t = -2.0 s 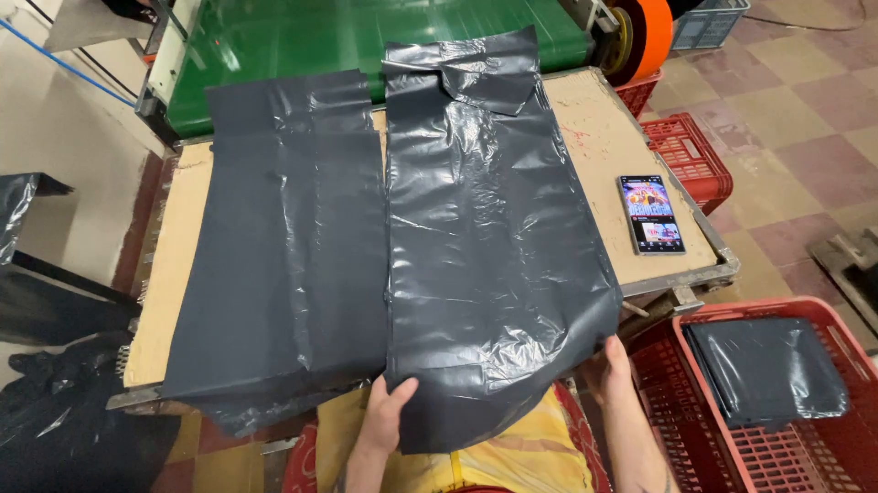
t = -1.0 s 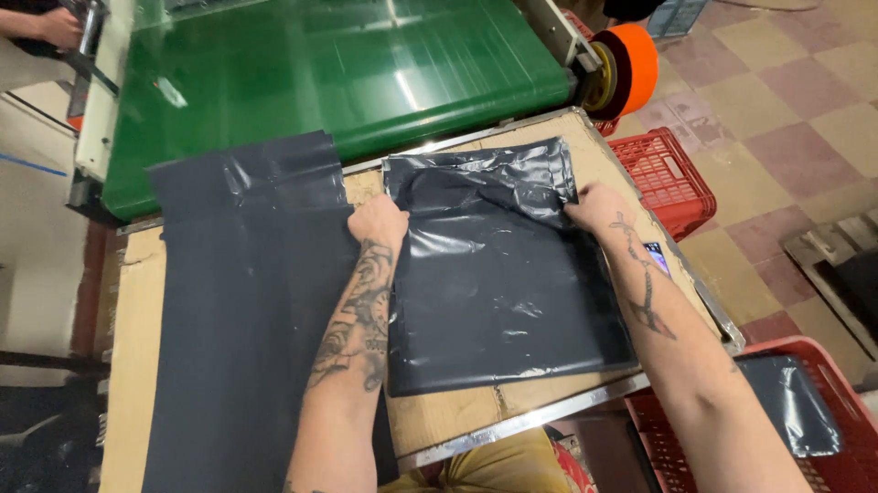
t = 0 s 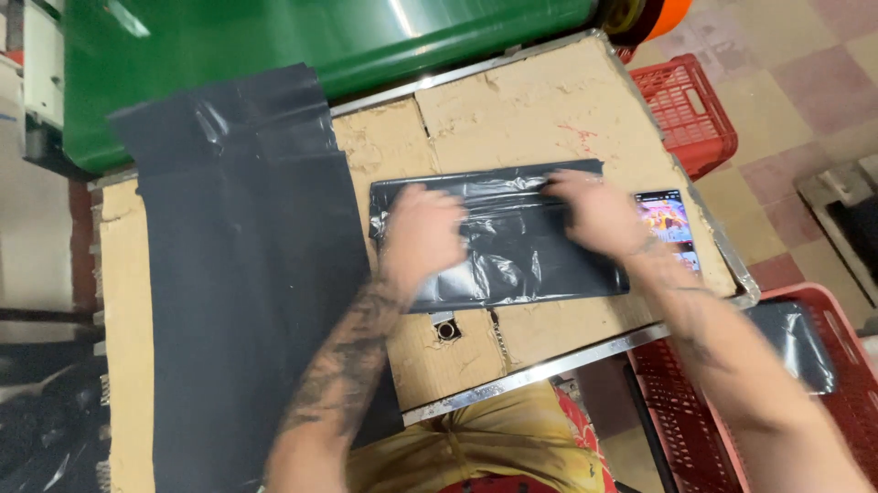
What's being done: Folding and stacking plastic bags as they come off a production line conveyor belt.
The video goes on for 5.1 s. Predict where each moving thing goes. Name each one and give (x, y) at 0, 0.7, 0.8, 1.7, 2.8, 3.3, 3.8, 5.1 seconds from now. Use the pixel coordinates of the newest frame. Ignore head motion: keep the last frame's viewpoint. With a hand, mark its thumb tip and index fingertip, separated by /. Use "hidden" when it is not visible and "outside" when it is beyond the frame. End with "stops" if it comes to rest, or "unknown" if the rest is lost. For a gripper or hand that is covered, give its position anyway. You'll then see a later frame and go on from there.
black plastic bag bundle: (505, 240) (525, 238) (551, 244) (569, 229) (556, 245) stops
black plastic bag bundle: (247, 281) (247, 281) (247, 281) (282, 270) (274, 489) (329, 280) (308, 338) (376, 321)
left hand: (447, 233)/(457, 222) (432, 278)/(423, 290) (514, 281)/(506, 282) (346, 442)/(365, 416) outside (187, 262)/(176, 259) (171, 388)/(207, 383) (318, 363)/(264, 344)
right hand: (572, 216)/(550, 195) (436, 205)/(478, 174) (498, 194)/(502, 172) (492, 252)/(465, 220) outside (336, 195)/(349, 182) (417, 303)/(384, 307) (370, 277)/(364, 251)

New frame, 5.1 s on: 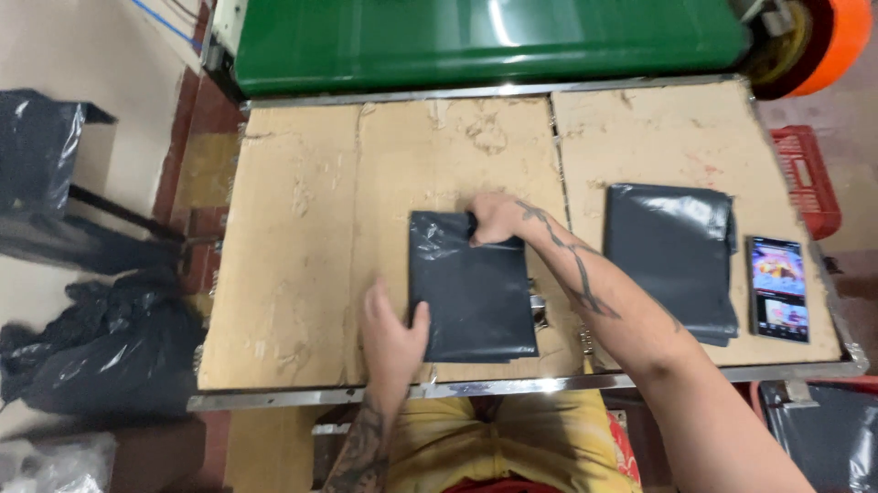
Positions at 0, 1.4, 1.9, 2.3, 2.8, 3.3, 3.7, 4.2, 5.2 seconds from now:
black plastic bag bundle: (672, 257) (493, 312) (481, 313) (536, 306) outside hidden hidden hidden hidden
black plastic bag bundle: (472, 288) (480, 305) (472, 306) (522, 295) outside (847, 429) stops
black plastic bag bundle: hidden hidden hidden hidden hidden hidden outside (600, 54) (592, 262)
black plastic bag bundle: hidden hidden hidden hidden hidden hidden outside (354, 34) (347, 171)
left hand: (423, 307)/(379, 276) (433, 305)/(407, 263) (475, 294)/(440, 269) (540, 297)/(533, 277) (698, 295)/(708, 301) (420, 166)/(403, 161) (354, 74)/(378, 99) (333, 49)/(319, 69) (527, 174)/(504, 161)
right hand: (471, 247)/(468, 222) (517, 273)/(516, 230) (468, 289)/(475, 230) (601, 309)/(608, 275) outside (825, 280)/(829, 276) (623, 46)/(593, 80) (620, 80)/(624, 90) (698, 235)/(706, 244)

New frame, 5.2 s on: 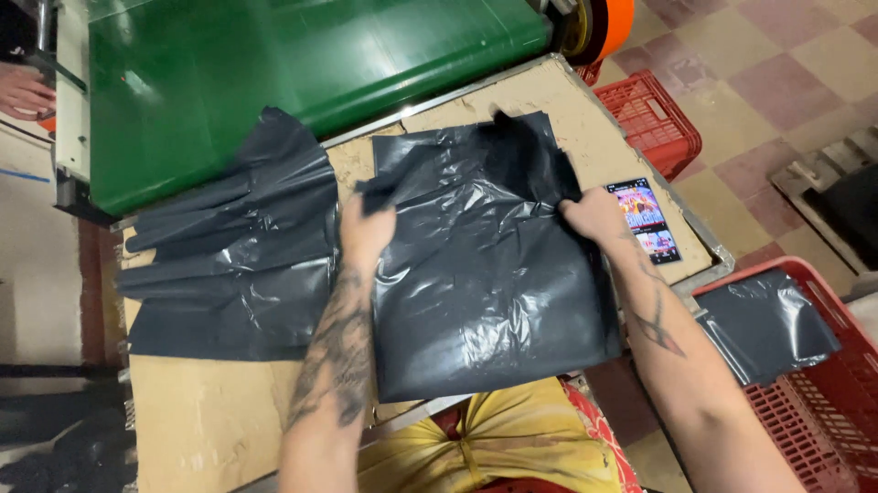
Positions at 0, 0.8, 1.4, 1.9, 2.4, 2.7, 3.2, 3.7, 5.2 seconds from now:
black plastic bag bundle: (487, 260) (475, 252) (468, 252) (483, 255) (526, 247) (535, 255) (540, 262) (540, 241) (540, 241)
black plastic bag bundle: (240, 253) (240, 253) (240, 253) (240, 253) (240, 253) (240, 253) (255, 248) (259, 360) (311, 318)
left hand: (396, 205)/(375, 199) (381, 214)/(389, 224) (393, 214)/(403, 210) (410, 287)/(359, 269) (585, 316)/(576, 291) (557, 299)/(567, 276) (282, 341)/(289, 314) outside/(409, 487) (196, 354)/(220, 359)
right hand: (565, 206)/(579, 210) (578, 228)/(559, 202) (534, 218)/(530, 188) (419, 223)/(448, 195) (603, 224)/(595, 212) (487, 235)/(473, 209) (477, 247)/(468, 219) (345, 414)/(340, 414) (385, 274)/(382, 274)

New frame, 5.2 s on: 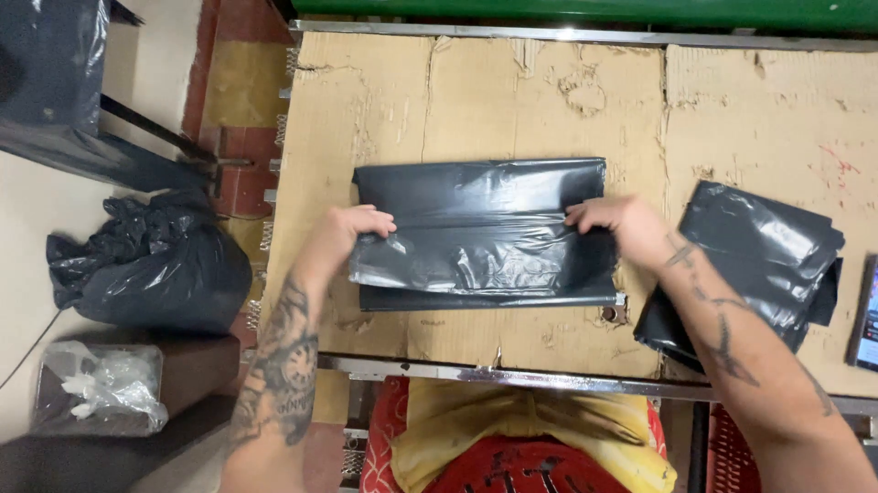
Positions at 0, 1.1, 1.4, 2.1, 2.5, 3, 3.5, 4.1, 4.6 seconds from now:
black plastic bag bundle: (748, 271) (748, 271) (748, 271) (748, 271) (759, 295) (613, 317) (596, 322) outside hidden
black plastic bag bundle: (483, 236) (541, 239) (539, 242) (729, 274) (754, 274) (608, 308) (592, 313) outside outside
left hand: (365, 218)/(386, 236) (585, 302)/(604, 282) (547, 320)/(568, 294) (682, 316)/(651, 316) (672, 318)/(655, 298) (610, 315)/(605, 249) (616, 288)/(604, 232) outside (562, 264)/(558, 243)
right hand: (590, 232)/(587, 231) (504, 217)/(480, 192) (526, 203)/(504, 166) (769, 241)/(785, 206) (839, 273)/(835, 232) (625, 301)/(621, 257) (646, 292)/(677, 244) outside outside

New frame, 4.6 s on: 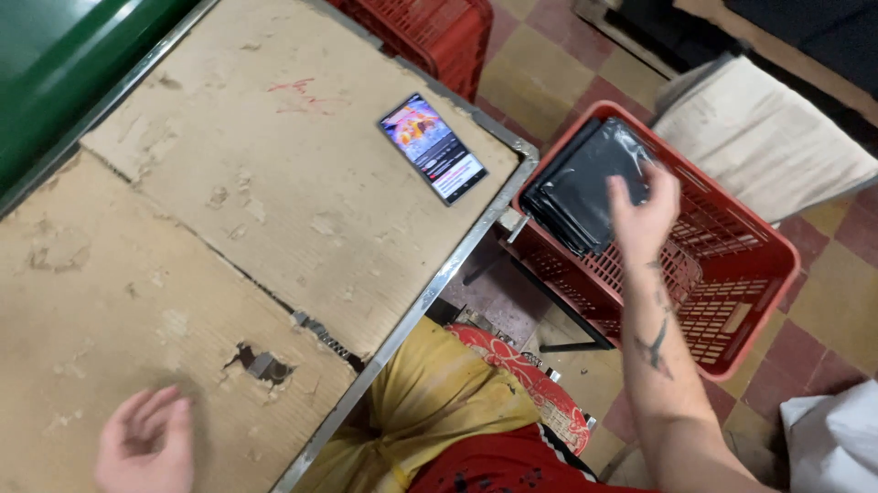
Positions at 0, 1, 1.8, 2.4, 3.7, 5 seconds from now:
left hand: (180, 397)/(150, 391) (99, 448)/(59, 447) (112, 445)/(112, 444) (109, 447)/(97, 442) (111, 449)/(103, 447) (104, 451)/(69, 446)
right hand: (606, 178)/(642, 166) (391, 161)/(398, 103) (434, 209)/(454, 159) (421, 220)/(427, 175) (418, 203)/(437, 141) (399, 198)/(438, 122)

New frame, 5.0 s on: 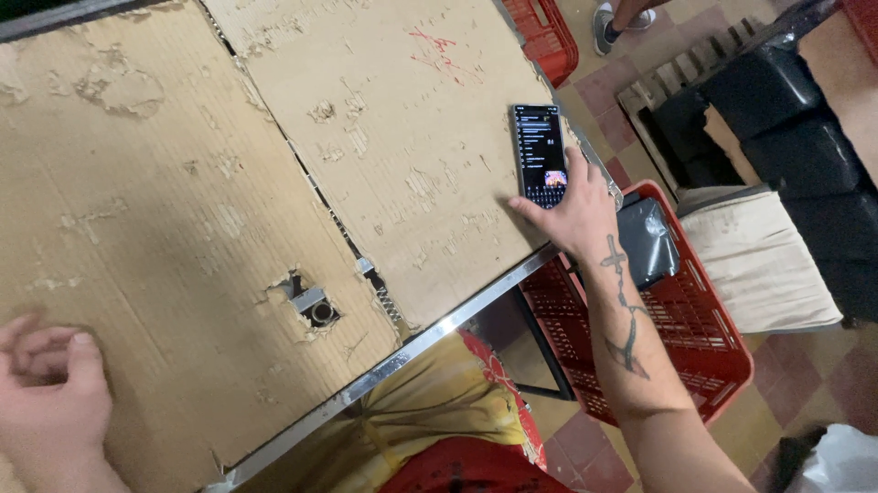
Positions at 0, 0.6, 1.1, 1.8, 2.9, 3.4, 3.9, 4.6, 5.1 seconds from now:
black plastic bag bundle: hidden hidden outside hidden outside outside hidden (346, 195) (280, 220)
left hand: (82, 337)/(42, 317) (160, 295)/(130, 280) (140, 259)/(104, 237) (88, 221)/(86, 209) outside (236, 168)/(155, 66) outside (197, 101)/(172, 100) (194, 207)/(204, 188)
right hand: (514, 195)/(571, 142) (402, 210)/(427, 151) (291, 234)/(330, 138) (303, 161)/(316, 123) outside (410, 141)/(423, 114) (621, 300)/(571, 261) (423, 80)/(430, 61) (459, 166)/(441, 143)

